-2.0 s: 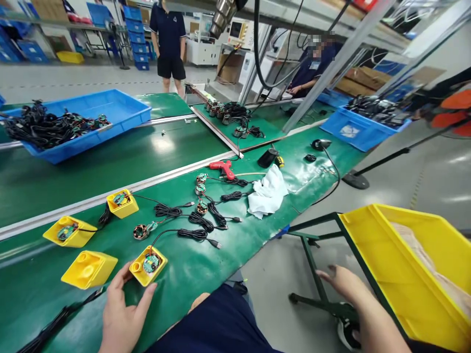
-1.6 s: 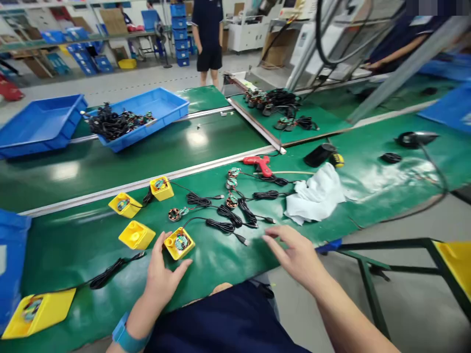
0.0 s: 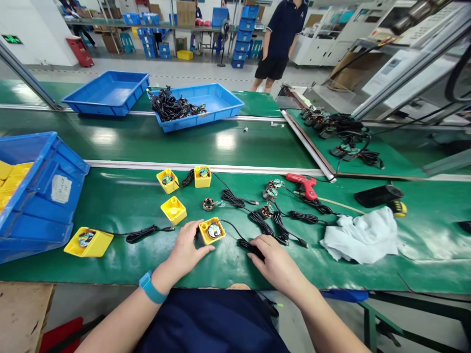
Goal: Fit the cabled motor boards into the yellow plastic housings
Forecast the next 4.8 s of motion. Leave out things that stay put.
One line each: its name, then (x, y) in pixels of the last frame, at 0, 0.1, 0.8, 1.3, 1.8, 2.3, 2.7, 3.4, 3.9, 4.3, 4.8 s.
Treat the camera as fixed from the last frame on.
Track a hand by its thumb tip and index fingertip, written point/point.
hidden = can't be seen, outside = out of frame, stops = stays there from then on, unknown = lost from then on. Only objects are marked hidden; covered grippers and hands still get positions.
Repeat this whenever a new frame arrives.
yellow housing with fitted motor board and cable: (212, 231) (212, 231) (211, 232) (205, 229) (203, 228) (203, 230) (206, 232) (201, 227) (187, 216) (174, 213) (174, 213)
yellow plastic housing: (174, 210) (174, 210) (174, 210) (174, 210) (174, 210) (174, 210) (174, 210) (173, 211) (163, 246) (182, 267) (188, 252)
left hand: (210, 247)/(203, 221) (210, 246)/(203, 223) (204, 241)/(204, 219) (212, 241)/(199, 217) (203, 243)/(194, 220) (204, 243)/(198, 223) (200, 249)/(194, 221) (179, 219)/(165, 199) (169, 252)/(157, 230) (184, 271)/(181, 250) (193, 262)/(180, 240)
right hand: (253, 251)/(249, 247) (252, 250)/(248, 247) (256, 253)/(249, 250) (260, 243)/(251, 239) (224, 243)/(219, 221) (211, 243)/(203, 215) (209, 244)/(204, 217) (204, 240)/(203, 213) (187, 228)/(190, 203) (190, 216)/(196, 202) (203, 211)/(203, 201)

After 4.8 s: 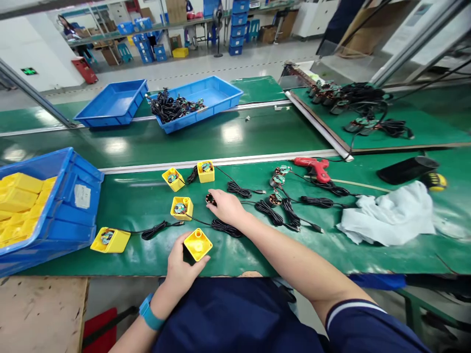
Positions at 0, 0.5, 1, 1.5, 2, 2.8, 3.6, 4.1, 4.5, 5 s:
yellow plastic housing: (197, 245) (198, 243) (180, 242) (179, 246) (181, 243) (193, 242) stops
motor board with black cable: (210, 199) (284, 199) (216, 245) (213, 235) (209, 236) (197, 244) (198, 258) (200, 262) (207, 285) (205, 287)
left hand: (203, 254)/(189, 234) (205, 252)/(190, 234) (190, 247)/(172, 234) (183, 258)/(176, 227) (193, 253)/(175, 230) (200, 253)/(188, 228) (201, 259)/(196, 245) (201, 269)/(198, 249) (206, 295)/(194, 256) (205, 301)/(189, 257)
right hand: (209, 205)/(208, 196) (273, 210)/(287, 185) (217, 256)/(210, 246) (214, 242)/(207, 230) (206, 244)/(202, 229) (195, 254)/(190, 235) (208, 256)/(211, 265) (208, 254)/(207, 250) (212, 304)/(196, 279) (207, 302)/(207, 304)

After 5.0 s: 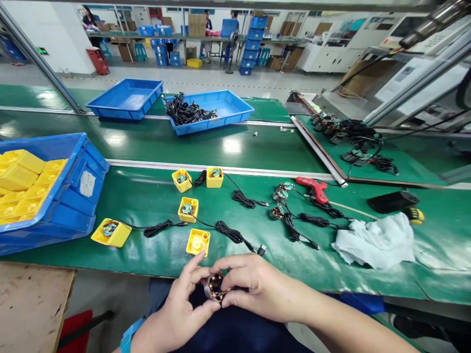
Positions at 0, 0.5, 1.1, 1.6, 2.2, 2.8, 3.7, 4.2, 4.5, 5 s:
yellow plastic housing: (198, 242) (201, 243) (201, 243) stops
motor board with black cable: (216, 287) (204, 242) (204, 243) (203, 245) (202, 244) (206, 249) (213, 249) (210, 247) stops
left hand: (213, 303)/(201, 256) (209, 253)/(195, 227) (207, 252)/(197, 230) (208, 254)/(198, 230) (210, 257)/(201, 230) (214, 260)/(202, 232) (211, 257)/(212, 236) (210, 253)/(209, 236) (210, 253)/(210, 234) (209, 257)/(202, 228)
right hand: (220, 302)/(219, 304) (208, 247)/(206, 248) (204, 250)/(202, 251) (202, 250)/(203, 251) (204, 252)/(204, 255) (207, 242)/(203, 243) (215, 256)/(205, 235) (221, 258)/(212, 251) (217, 256)/(204, 239) (210, 251)/(202, 236)

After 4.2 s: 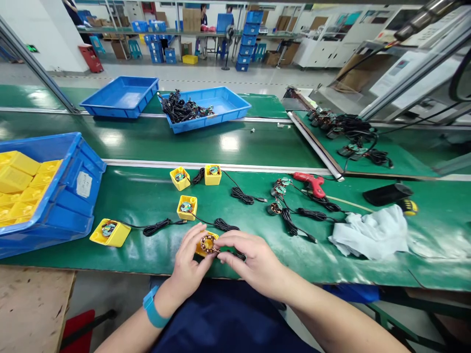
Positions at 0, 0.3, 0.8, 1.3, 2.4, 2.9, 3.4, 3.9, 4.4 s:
left hand: (209, 250)/(208, 233) (209, 250)/(208, 231) (209, 254)/(201, 226) (210, 254)/(199, 230) (214, 257)/(199, 229) (215, 256)/(200, 228) (209, 256)/(204, 248) stops
right hand: (220, 255)/(211, 248) (216, 253)/(203, 236) (209, 249)/(201, 234) (206, 250)/(201, 236) (219, 253)/(213, 249) (213, 242)/(213, 251) (214, 256)/(211, 258) (208, 260)/(201, 260) (215, 249)/(208, 237)

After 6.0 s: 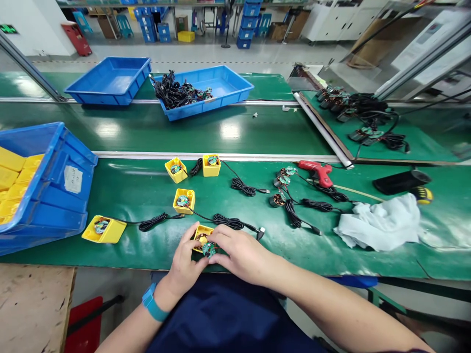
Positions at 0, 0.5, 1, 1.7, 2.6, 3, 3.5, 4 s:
yellow plastic housing: (203, 239) (205, 240) (204, 242) (202, 234) (208, 230) stops
motor board with black cable: (207, 246) (206, 242) (204, 243) (206, 236) (210, 230) stops
left hand: (205, 251)/(201, 244) (211, 254)/(200, 244) (211, 256)/(200, 246) (200, 247)/(200, 236) (201, 244)/(203, 224) stops
right hand: (213, 258)/(206, 244) (215, 248)/(201, 234) (211, 243)/(199, 243) (208, 245)/(207, 237) (212, 235)/(208, 228) (213, 233)/(207, 225) stops

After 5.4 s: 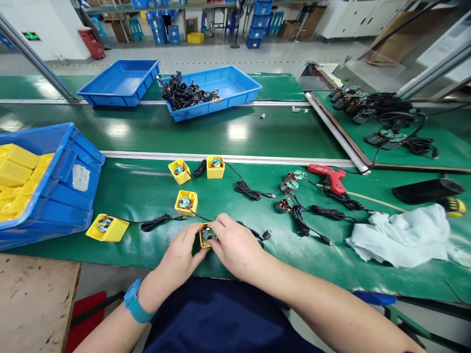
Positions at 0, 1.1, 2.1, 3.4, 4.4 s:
yellow plastic housing: (208, 235) (205, 236) (206, 235) (221, 238) (233, 237)
motor board with black cable: (208, 234) (208, 235) (207, 236) (221, 237) (232, 238)
left hand: (203, 245)/(203, 227) (207, 250)/(201, 229) (209, 247)/(209, 228) (224, 250)/(220, 235) (230, 249)/(233, 231)
right hand: (212, 239)/(209, 233) (211, 240)/(206, 234) (210, 236)/(208, 238) (227, 239)/(221, 236) (248, 226)/(241, 230)

